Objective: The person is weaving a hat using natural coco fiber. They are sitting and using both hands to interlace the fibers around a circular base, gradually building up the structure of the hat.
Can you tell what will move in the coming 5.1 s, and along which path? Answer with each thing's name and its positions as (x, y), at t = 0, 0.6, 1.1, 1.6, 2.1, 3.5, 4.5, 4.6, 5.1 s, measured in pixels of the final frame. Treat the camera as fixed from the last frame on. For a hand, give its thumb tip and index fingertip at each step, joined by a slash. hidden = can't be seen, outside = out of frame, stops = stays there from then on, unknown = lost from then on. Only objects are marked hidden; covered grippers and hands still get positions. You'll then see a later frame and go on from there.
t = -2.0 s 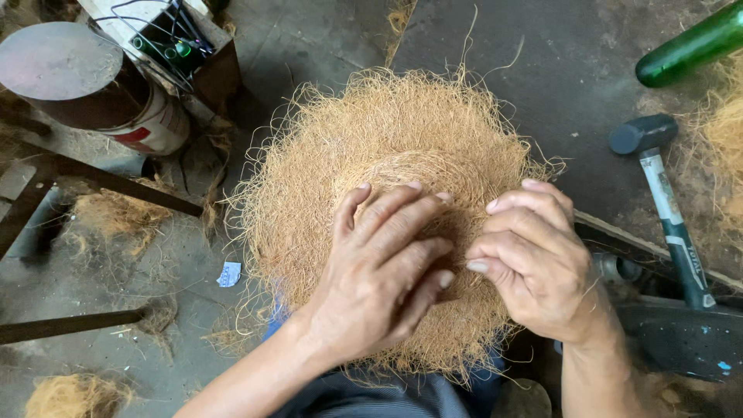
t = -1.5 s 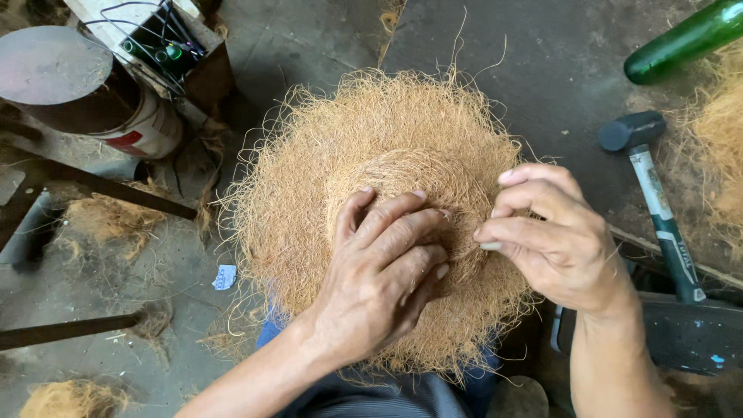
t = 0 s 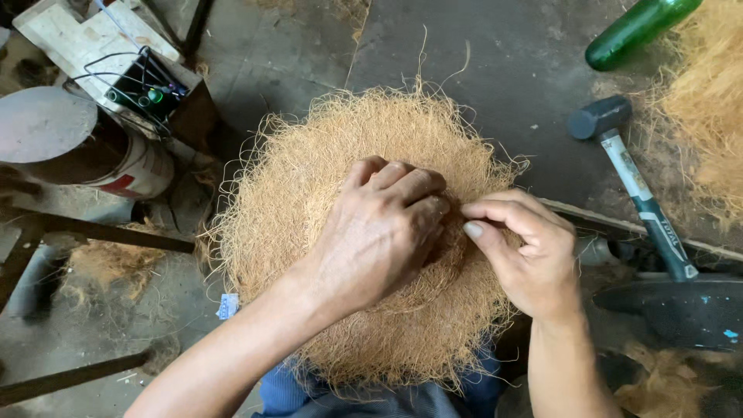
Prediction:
woven coco fiber hat: (371, 238) (372, 232) (365, 233) (367, 233) (362, 235) (337, 249) (325, 245) (323, 246) (315, 251)
left hand: (459, 225)/(452, 206) (454, 218)/(441, 209) (447, 215)/(439, 208) (441, 239)/(433, 218) (419, 279)/(414, 262) (367, 221)/(364, 218) (360, 224)/(358, 223) (351, 232)/(348, 220) (342, 225)/(343, 225)
right hand: (464, 225)/(465, 211) (460, 214)/(452, 211) (463, 217)/(468, 206) (481, 226)/(471, 218) (451, 236)/(449, 241) (397, 214)/(409, 214) (373, 215)/(387, 214) (375, 211)/(387, 214) (361, 218)/(364, 217)

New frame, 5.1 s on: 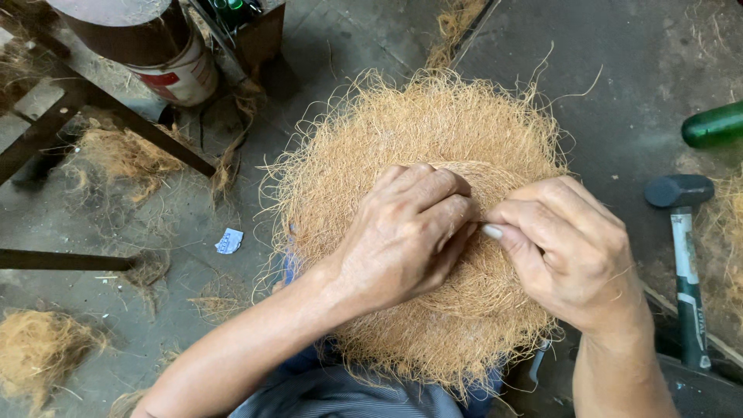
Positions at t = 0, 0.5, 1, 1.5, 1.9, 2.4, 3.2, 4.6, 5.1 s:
woven coco fiber hat: (427, 235) (456, 229) (469, 241) (467, 244) (470, 240) (474, 238) (449, 231) (429, 226) (432, 236)
left hand: (479, 220)/(471, 219) (436, 317)/(427, 188) (451, 370)/(405, 246) (541, 251)/(534, 229) (551, 234)/(533, 234) (544, 237)/(539, 235) (515, 235)/(508, 231) (504, 222)/(490, 230) (434, 343)/(396, 222)
right hand: (488, 217)/(491, 218) (602, 242)/(604, 238) (565, 280)/(569, 252) (549, 253)/(552, 242) (550, 238)/(544, 234) (548, 234)/(552, 240) (526, 235)/(536, 227) (511, 225)/(511, 228) (557, 235)/(556, 209)

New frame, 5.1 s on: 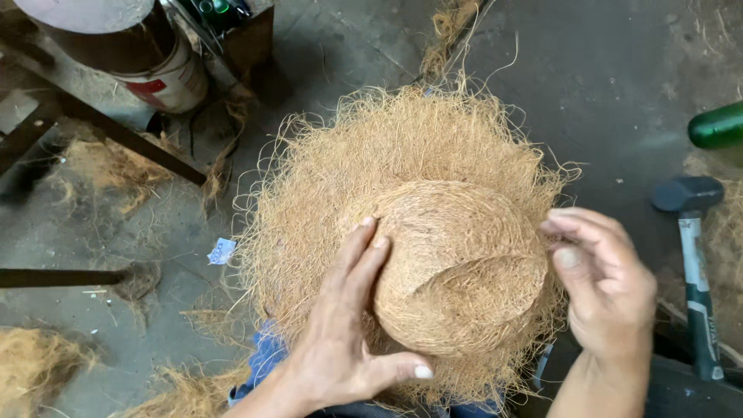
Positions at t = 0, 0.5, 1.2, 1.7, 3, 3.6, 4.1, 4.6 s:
woven coco fiber hat: (424, 253) (450, 259) (438, 257) (432, 257) (421, 259) (418, 257) (416, 254) (452, 249)
left hand: (426, 376)/(383, 241) (432, 315)/(457, 205) (501, 238)/(488, 240) (494, 239)/(485, 243) (466, 297)/(461, 228) (467, 297)/(462, 225) (448, 314)/(446, 206) (444, 359)/(387, 248)
right hand: (557, 250)/(555, 221) (578, 307)/(582, 283) (518, 245)/(521, 241) (516, 248)/(518, 239) (481, 247)/(480, 241) (473, 250)/(471, 238) (490, 242)/(488, 233) (588, 274)/(579, 242)

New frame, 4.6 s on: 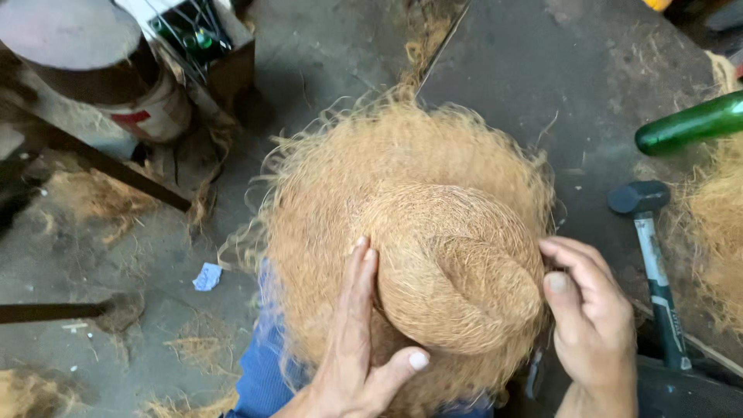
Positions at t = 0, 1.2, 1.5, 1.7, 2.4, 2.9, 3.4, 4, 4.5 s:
woven coco fiber hat: (427, 255) (419, 240) (420, 240) (419, 237) (412, 239) (424, 244) (435, 251) (417, 271) (441, 275)
left hand: (422, 357)/(367, 256) (464, 337)/(436, 241) (470, 342)/(439, 248) (470, 346)/(439, 250) (480, 352)/(452, 259) (445, 309)/(411, 220) (425, 287)/(401, 193) (454, 260)/(492, 227) (472, 263)/(505, 219)
right hand: (552, 272)/(543, 244) (509, 258)/(505, 256) (511, 271)/(513, 275) (512, 270)/(506, 263) (515, 278)/(519, 270) (586, 259)/(575, 234) (544, 317)/(529, 272) (450, 392)/(440, 376) (536, 292)/(532, 247)

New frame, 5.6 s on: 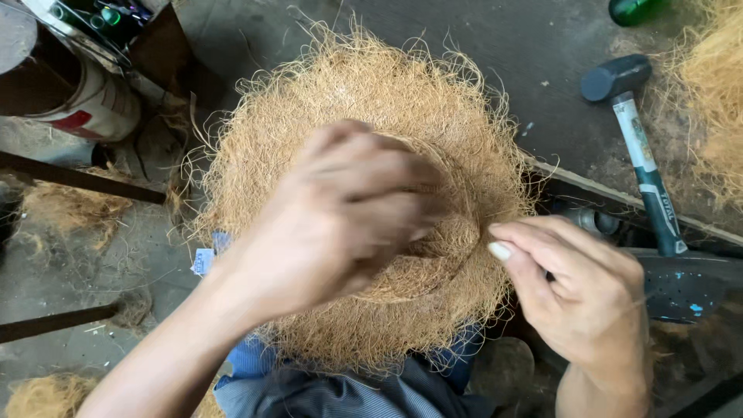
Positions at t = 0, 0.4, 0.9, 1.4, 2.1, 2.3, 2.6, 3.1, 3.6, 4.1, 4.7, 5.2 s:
left hand: (427, 230)/(445, 224) (454, 212)/(442, 216) (463, 206)/(441, 210) (470, 218)/(449, 220) (467, 203)/(446, 214) (460, 205)/(457, 207) (460, 208)/(459, 203) (422, 194)/(429, 176) (423, 193)/(433, 181) (419, 193)/(429, 181) stops
right hand: (497, 243)/(495, 231) (480, 233)/(478, 229) (483, 226)/(470, 226) (499, 227)/(485, 232) (483, 219)/(480, 227) (484, 212)/(483, 225) (470, 209)/(476, 215) (467, 209)/(471, 203) (471, 203)/(474, 221) (460, 197)/(461, 210) (452, 193)/(455, 201) (440, 194)/(446, 193)

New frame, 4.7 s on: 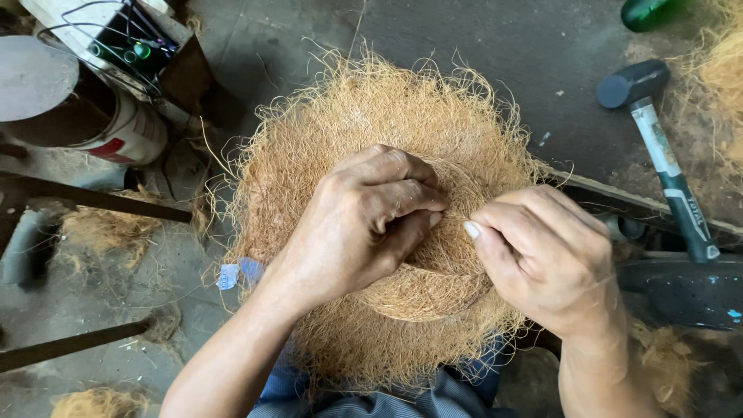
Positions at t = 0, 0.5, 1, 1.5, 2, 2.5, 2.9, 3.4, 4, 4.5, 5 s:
woven coco fiber hat: (392, 226) (392, 227) (388, 226) (373, 233) (367, 238) (356, 240) (351, 241) (348, 242) (342, 240) (404, 229) (424, 230)
left hand: (440, 215)/(447, 205) (442, 215)/(450, 205) (407, 220)/(421, 205) (389, 241)/(399, 211) (410, 313)/(396, 194) (409, 313)/(395, 196) (410, 315)/(392, 197) (409, 320)/(388, 188) (399, 332)/(372, 181) (389, 329)/(346, 201) (406, 335)/(349, 217)
right hand: (474, 214)/(477, 221) (463, 216)/(468, 214) (469, 217)/(477, 223) (444, 220)/(451, 220) (427, 224)/(429, 210) (412, 227)/(414, 212) (405, 217)/(405, 221) (394, 229)/(389, 223) (414, 253)/(406, 236) (542, 240)/(539, 228) (541, 255)/(549, 213)

